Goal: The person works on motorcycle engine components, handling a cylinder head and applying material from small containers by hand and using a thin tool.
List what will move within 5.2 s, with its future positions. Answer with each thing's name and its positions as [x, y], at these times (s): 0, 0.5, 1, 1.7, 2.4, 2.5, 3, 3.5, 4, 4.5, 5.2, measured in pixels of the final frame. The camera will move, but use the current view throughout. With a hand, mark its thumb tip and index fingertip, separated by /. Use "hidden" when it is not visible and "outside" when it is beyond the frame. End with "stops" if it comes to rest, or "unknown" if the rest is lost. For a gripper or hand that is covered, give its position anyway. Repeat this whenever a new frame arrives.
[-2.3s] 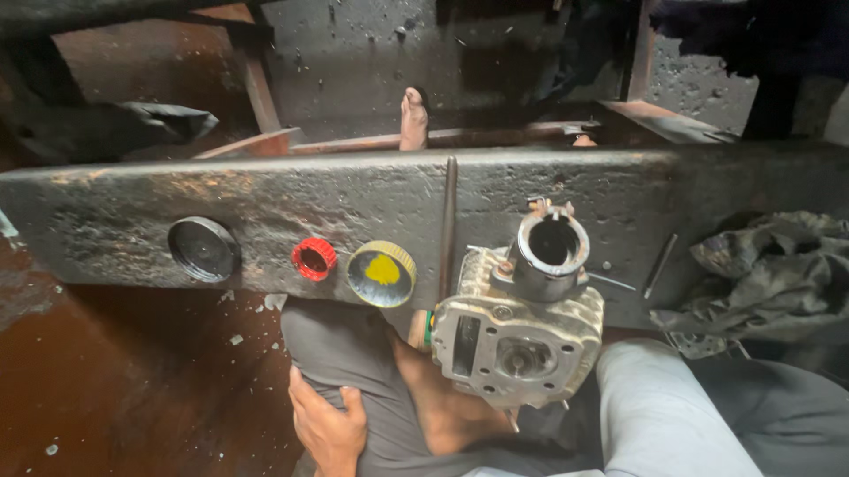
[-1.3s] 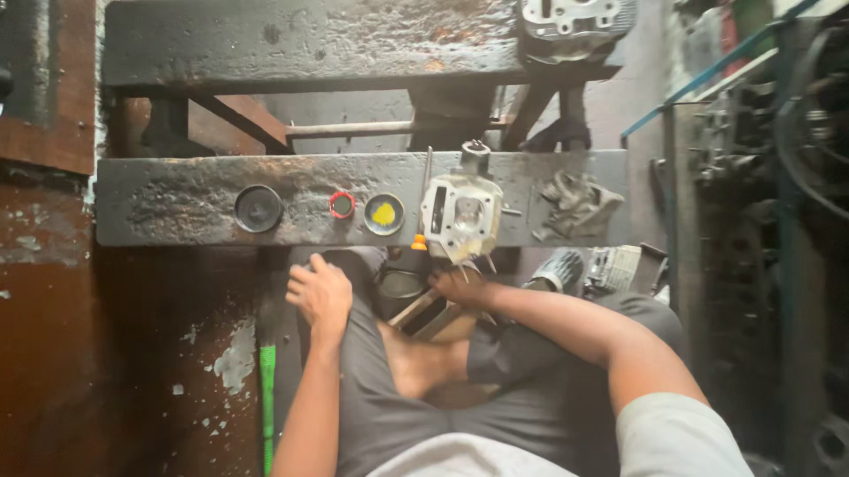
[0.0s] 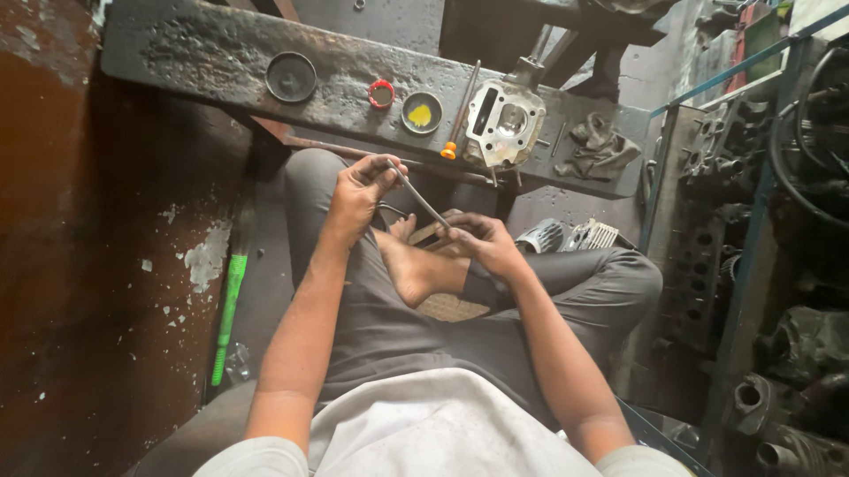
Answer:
thin dark rubber tube: [421, 200] [416, 208] [424, 212] hidden hidden hidden hidden hidden hidden hidden [446, 206]
left hand: [395, 172]/[399, 161] [394, 173]/[397, 168] [430, 192]/[431, 184] [522, 178]/[516, 130] [499, 206]/[515, 132] [498, 206]/[515, 134] [497, 210]/[510, 139] [498, 212]/[512, 139] [498, 213]/[514, 144] [499, 213]/[514, 144] [451, 223]/[445, 199]
right hand: [455, 235]/[447, 226] [432, 227]/[417, 229] [433, 215]/[423, 209] [474, 201]/[481, 177] [478, 192]/[482, 173] [477, 191]/[482, 174] [472, 200]/[481, 174] [475, 193]/[483, 170] [485, 191]/[489, 170] [476, 193]/[471, 187] [469, 200]/[463, 194]

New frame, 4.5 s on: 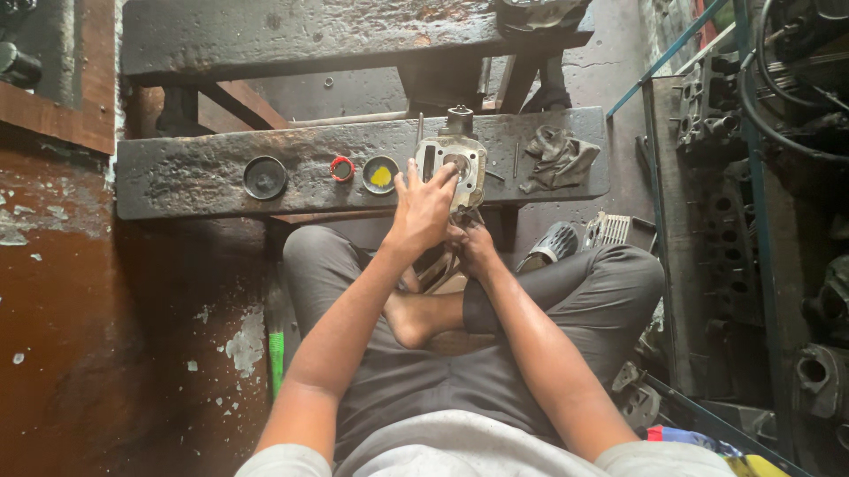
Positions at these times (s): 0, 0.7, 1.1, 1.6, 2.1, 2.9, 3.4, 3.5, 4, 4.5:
thin dark rubber tube: hidden [424, 240] [421, 237] [396, 238] hidden hidden hidden hidden hidden hidden
left hand: [460, 237]/[453, 171] [422, 257]/[411, 236] [405, 237]/[399, 228] [395, 226]/[391, 225] [470, 214]/[451, 171] [459, 237]/[452, 173] [459, 239]/[454, 174] [460, 239]/[455, 174] [460, 238]/[457, 178] [460, 241]/[458, 182]
right hand: [450, 220]/[446, 215] [450, 227]/[444, 222] [438, 228]/[440, 236] [406, 246]/[400, 230] [454, 224]/[454, 217] [450, 233]/[456, 208] [450, 234]/[455, 206] [450, 234]/[455, 206] [450, 225]/[453, 205] [455, 222]/[444, 208]

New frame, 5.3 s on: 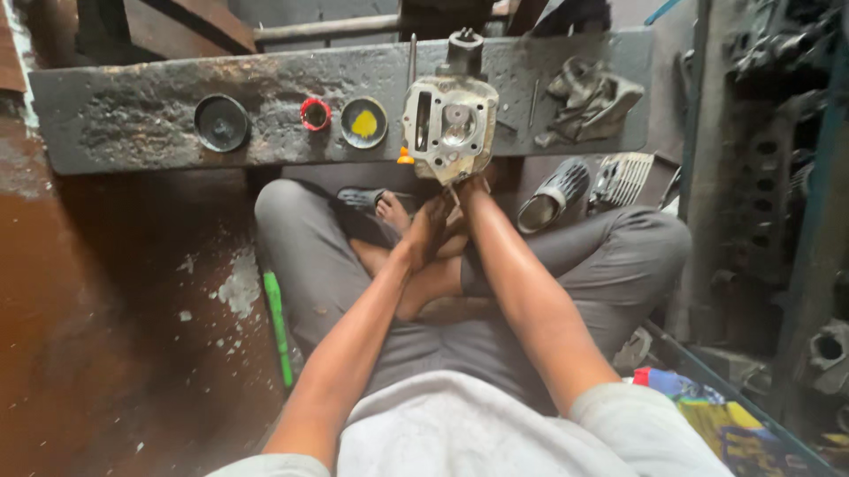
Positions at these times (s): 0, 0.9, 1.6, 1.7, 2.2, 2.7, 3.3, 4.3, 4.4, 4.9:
left hand: [437, 218]/[439, 209] [439, 218]/[438, 211] [431, 197]/[428, 194] [444, 224]/[442, 219] [386, 166]/[370, 145] [385, 162]/[365, 137] [385, 161]/[366, 137] [392, 166]/[373, 138] [403, 172]/[383, 141] [456, 187]/[449, 152]
right hand: [459, 159]/[458, 154] [460, 152]/[457, 149] [449, 173]/[445, 171] [464, 145]/[459, 143] [484, 190]/[475, 189] [468, 195]/[468, 181] [449, 202]/[455, 183] [454, 202]/[456, 187] stops

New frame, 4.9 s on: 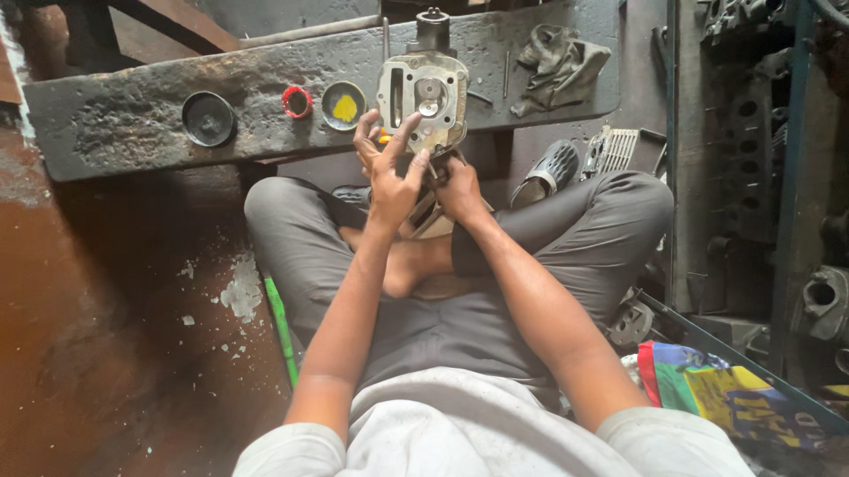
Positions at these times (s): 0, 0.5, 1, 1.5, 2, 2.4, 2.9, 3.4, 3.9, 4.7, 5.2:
left hand: [427, 156]/[416, 120] [425, 157]/[410, 110] [429, 161]/[419, 122] [427, 155]/[395, 104] [429, 174]/[426, 171] [430, 179]/[424, 173] [434, 181]/[430, 174] [436, 189]/[424, 180] [430, 200]/[426, 189] [406, 189]/[394, 184] [396, 157]/[416, 155]
right hand: [427, 177]/[436, 171] [433, 177]/[433, 159] [427, 172]/[433, 170] [432, 175]/[438, 165] [435, 192]/[436, 180] [439, 183]/[444, 173] [463, 172]/[462, 166] [431, 172]/[434, 165] [427, 159]/[434, 149] [441, 157]/[436, 159] [476, 162]/[457, 163]

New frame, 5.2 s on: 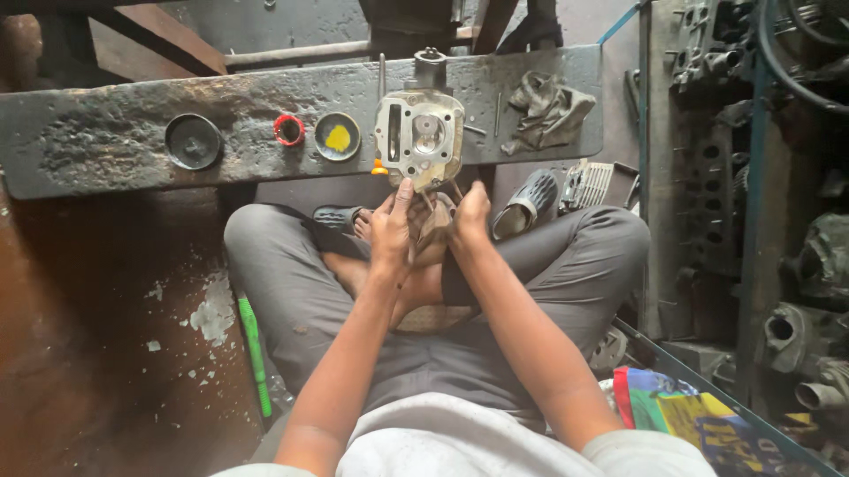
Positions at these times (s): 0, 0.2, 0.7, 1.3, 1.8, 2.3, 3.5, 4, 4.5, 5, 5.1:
left hand: [403, 181]/[422, 178] [402, 173]/[420, 172] [425, 187]/[422, 185] [426, 211]/[421, 201] [429, 211]/[425, 202] [430, 200]/[426, 194] [359, 166]/[342, 148] [364, 165]/[346, 139] stops
right hand: [476, 181]/[457, 181] [477, 185]/[461, 183] [427, 195]/[418, 195] [444, 158]/[436, 160] [441, 168]/[434, 170] [431, 185]/[426, 188] [468, 174]/[460, 181] [437, 192]/[446, 181] [434, 195]/[430, 183] [432, 198]/[444, 193] [439, 193]/[435, 180]

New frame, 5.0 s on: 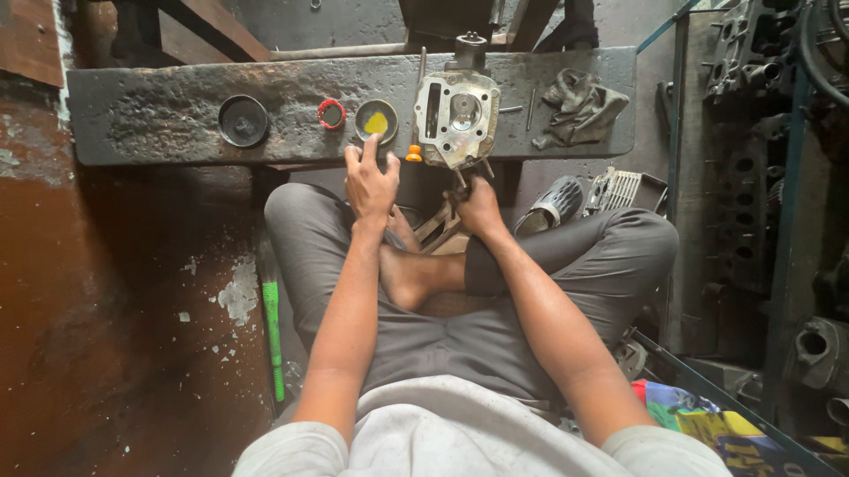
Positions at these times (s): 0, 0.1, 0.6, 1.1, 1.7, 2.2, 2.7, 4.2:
left hand: [391, 154]/[376, 133] [390, 153]/[372, 129] [467, 163]/[456, 127] [466, 158]/[461, 126] [465, 159]/[455, 119] [465, 163]/[464, 128] [560, 162]/[545, 101] [454, 191]/[448, 193]
right hand: [452, 196]/[464, 193] [460, 191]/[456, 178] [460, 200]/[461, 182] [452, 190]/[457, 181] [463, 193]/[459, 170] [455, 192]/[459, 194] [465, 172]/[474, 157] [450, 212]/[453, 195]

